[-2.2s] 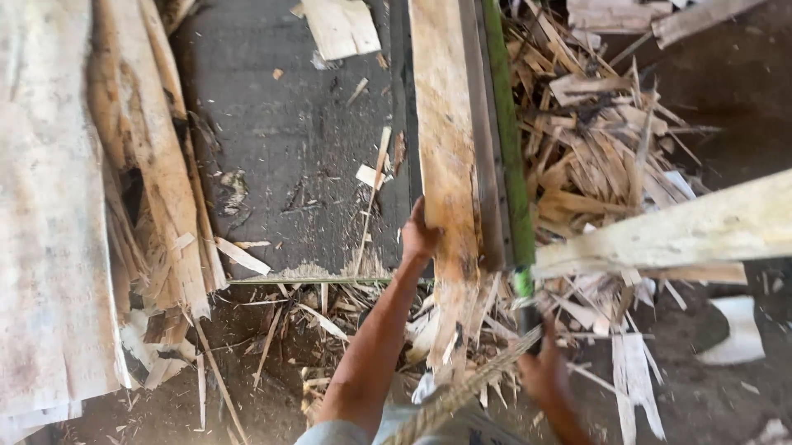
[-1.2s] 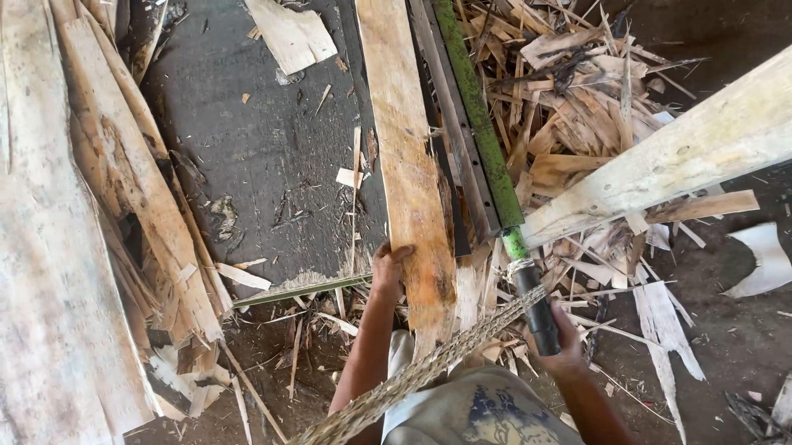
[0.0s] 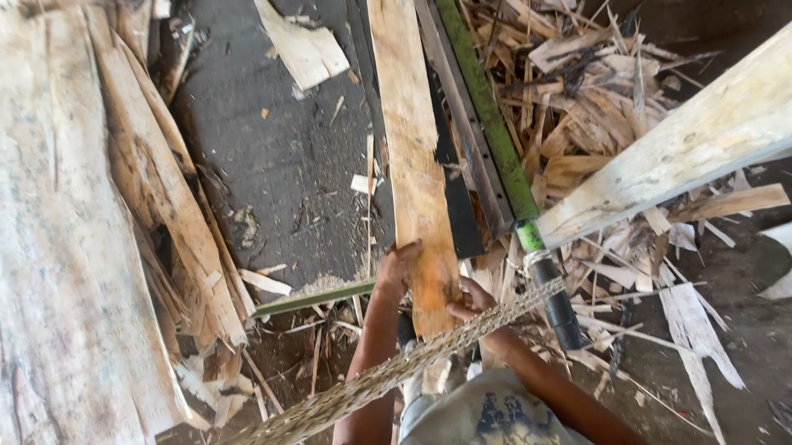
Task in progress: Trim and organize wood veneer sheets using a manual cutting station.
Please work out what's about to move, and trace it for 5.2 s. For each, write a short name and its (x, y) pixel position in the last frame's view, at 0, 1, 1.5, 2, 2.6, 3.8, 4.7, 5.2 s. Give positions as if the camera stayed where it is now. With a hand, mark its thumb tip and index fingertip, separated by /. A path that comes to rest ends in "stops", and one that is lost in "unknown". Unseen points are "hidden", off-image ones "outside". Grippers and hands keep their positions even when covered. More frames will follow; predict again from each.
narrow wood veneer strip: (415, 167) (268, 135) (266, 231) (283, 208) (278, 219) (378, 176) (389, 146) (402, 169)
green cutter blade lever with black handle: (485, 130) (485, 130) (491, 127) (484, 125) (477, 133) (494, 121) (495, 113) (501, 117)
left hand: (417, 240)/(406, 235) (264, 150)/(247, 125) (287, 233)/(279, 235) (332, 203)/(321, 209) (344, 201)/(339, 205) (388, 240)/(382, 227) (466, 289)/(440, 260) (425, 306)/(409, 287)
right hand: (452, 305)/(459, 277) (506, 247)/(525, 224) (542, 311)/(549, 253) (531, 306)/(548, 252) (515, 304)/(541, 268) (542, 300)/(546, 275) (545, 299)/(546, 272) (549, 297)/(552, 268)

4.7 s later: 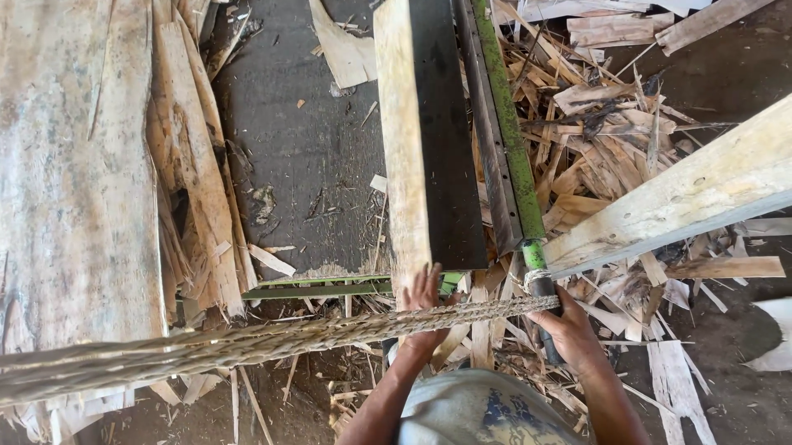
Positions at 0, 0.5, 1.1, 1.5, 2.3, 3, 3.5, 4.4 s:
narrow wood veneer strip: (403, 155) (413, 179) (447, 160) (445, 133) (457, 143) (410, 184) (391, 185) (402, 229)
green cutter blade lever with black handle: (505, 136) (508, 142) (493, 136) (488, 125) (494, 135) (506, 141) (490, 184) outside
left hand: (458, 298)/(437, 268) (417, 311)/(404, 291) (457, 279)/(440, 261) (456, 245)/(440, 230) (458, 234)/(449, 216) (400, 317)/(387, 299) (392, 314)/(393, 311) (415, 268)/(409, 257)
right hand: (532, 315)/(537, 291) (536, 313)/(542, 287) (531, 312)/(539, 283) (531, 307)/(541, 279) (509, 314)/(529, 289) (525, 319)/(538, 294) (559, 312)/(530, 283) (504, 375)/(503, 356)

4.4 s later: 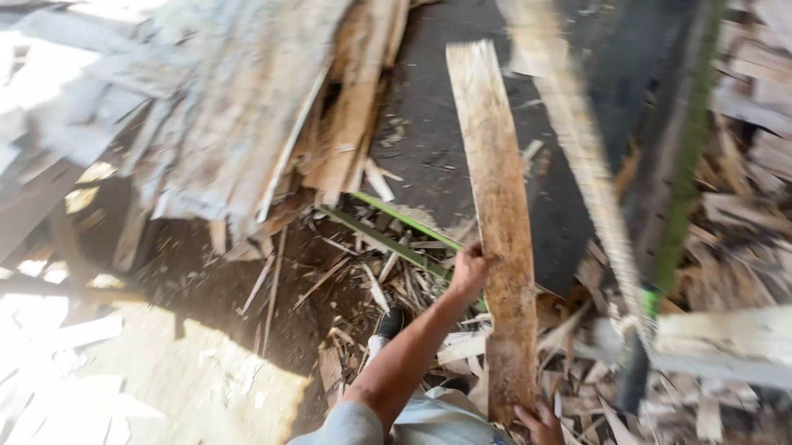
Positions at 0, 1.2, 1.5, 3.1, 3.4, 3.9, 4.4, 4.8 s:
wide notched wood veneer sheet: (272, 87) (240, 65) (240, 57) (304, 115) (306, 95) (442, 103) (489, 156) (549, 172)
left hand: (499, 258)/(497, 247) (207, 220)/(193, 219) (209, 228)/(205, 229) (270, 271)/(275, 275) (321, 248)/(320, 248) (362, 251)/(369, 243) (408, 264)/(417, 263) (451, 302)/(451, 301)
right hand: (517, 404)/(523, 390) (271, 259)/(277, 251) (268, 236)/(285, 226) (343, 242)/(368, 234) (328, 211)/(348, 202) (440, 286)/(466, 271) (484, 307)/(522, 304) (537, 353)/(539, 356)

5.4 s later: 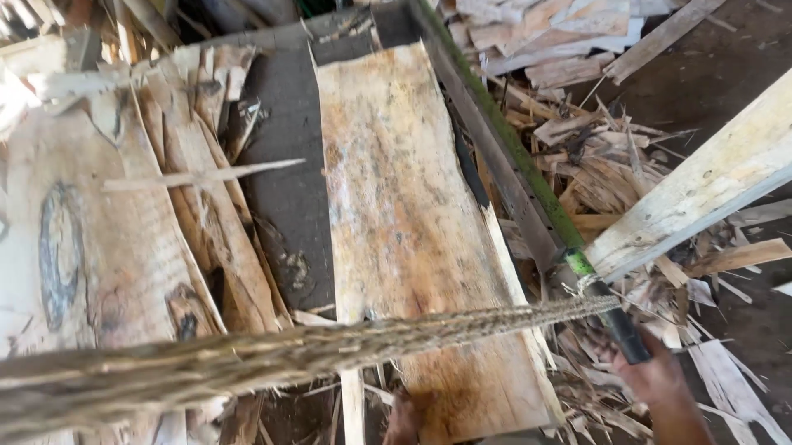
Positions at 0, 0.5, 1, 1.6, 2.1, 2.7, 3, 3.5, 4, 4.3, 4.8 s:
wide notched wood veneer sheet: (406, 216) (424, 235) (426, 218) (412, 197) (412, 178) (411, 166) (406, 169) (410, 163) (424, 174) (429, 181) (430, 182)
green cutter blade lever with black handle: (514, 161) (518, 167) (518, 164) (500, 160) (505, 165) (501, 172) (503, 157) (523, 171) (538, 148) stops
left hand: (434, 398)/(432, 390) (461, 432)/(459, 427) (463, 372)/(461, 372) (432, 312)/(438, 313) (437, 299)/(440, 297) (446, 293)/(435, 294) (435, 290)/(439, 290) (431, 290)/(413, 285) (508, 245)/(469, 234) (513, 239)/(472, 227) (516, 240)/(473, 226)
right hand: (642, 341)/(620, 333) (592, 354)/(592, 310) (597, 348)/(599, 303) (578, 350)/(582, 321) (575, 351)/(587, 326) (562, 351)/(571, 330) (570, 336)/(580, 308) (614, 317)/(582, 314) (521, 283)/(517, 283) (518, 296)/(515, 297) (594, 328)/(591, 329)

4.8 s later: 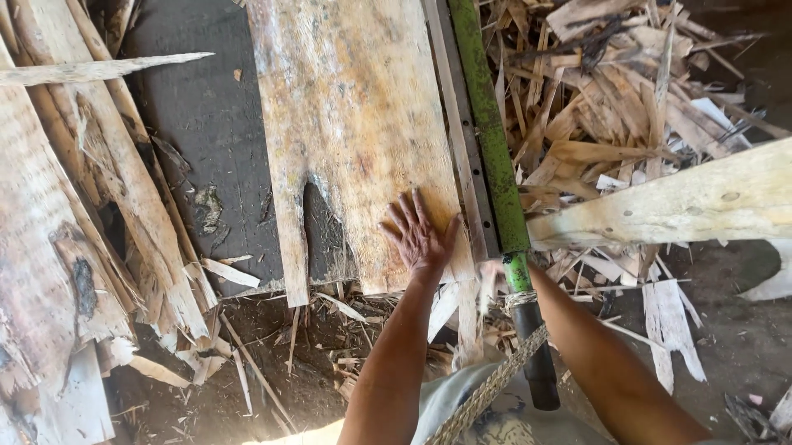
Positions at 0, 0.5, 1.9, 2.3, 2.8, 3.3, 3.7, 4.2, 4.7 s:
wide notched wood veneer sheet: (356, 124) (348, 81) (349, 146) (347, 188) (349, 191) (345, 195) (348, 192) (354, 202) (342, 211)
left hand: (460, 215)/(411, 189) (460, 220)/(414, 195) (269, 387)/(272, 370) (284, 336)/(287, 325) (279, 328)/(282, 322) (354, 329)/(326, 302) (464, 355)/(452, 303) (460, 348)/(452, 307) (457, 329)/(441, 290)
right hand: (531, 318)/(529, 312) (494, 334)/(500, 326) (495, 313)/(490, 310) (497, 330)/(493, 338) (500, 343)/(508, 352) (505, 331)/(505, 333) (496, 319)/(496, 307) (469, 320)/(476, 315) (471, 332)/(482, 340)

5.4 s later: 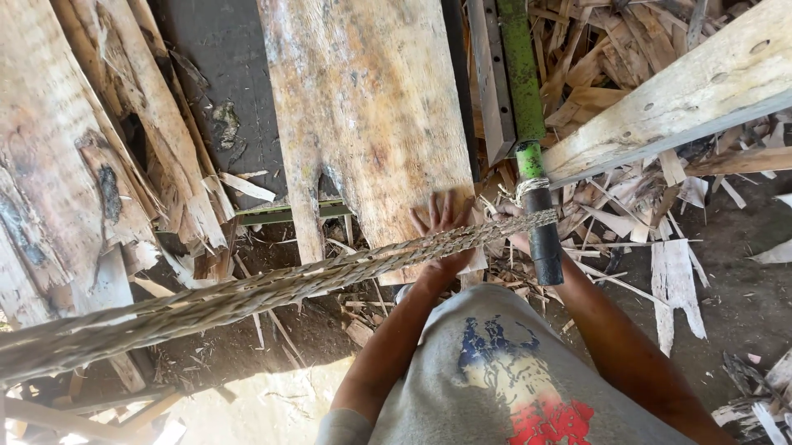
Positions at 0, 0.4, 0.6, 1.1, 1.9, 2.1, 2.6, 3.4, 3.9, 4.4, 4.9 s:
wide notched wood veneer sheet: (371, 105) (365, 102) (370, 82) (367, 54) (355, 4) outside (359, 5) (362, 20) (363, 10) (355, 28) (350, 26)
green cutter blade lever with black handle: (516, 74) (516, 74) (516, 74) outside outside outside outside (471, 8) (473, 24) (457, 10) (463, 20)
left hand: (477, 220)/(469, 193) (478, 193)/(453, 158) (456, 204)/(425, 175) (384, 229)/(377, 222) (367, 160)/(363, 145) (375, 141)/(368, 132) (371, 134)/(362, 116) (376, 129)/(365, 114) (374, 130)/(366, 120) (371, 148)/(363, 139) (371, 146)/(361, 137)
right hand: (541, 211)/(512, 211) (498, 249)/(503, 251) (501, 252)/(504, 246) (517, 254)/(541, 205) (513, 242)/(543, 201) (512, 240)/(542, 198) (514, 240)/(542, 202) (521, 237)/(546, 205) (504, 243)/(525, 222) (518, 238)/(540, 203) (512, 238)/(536, 211)

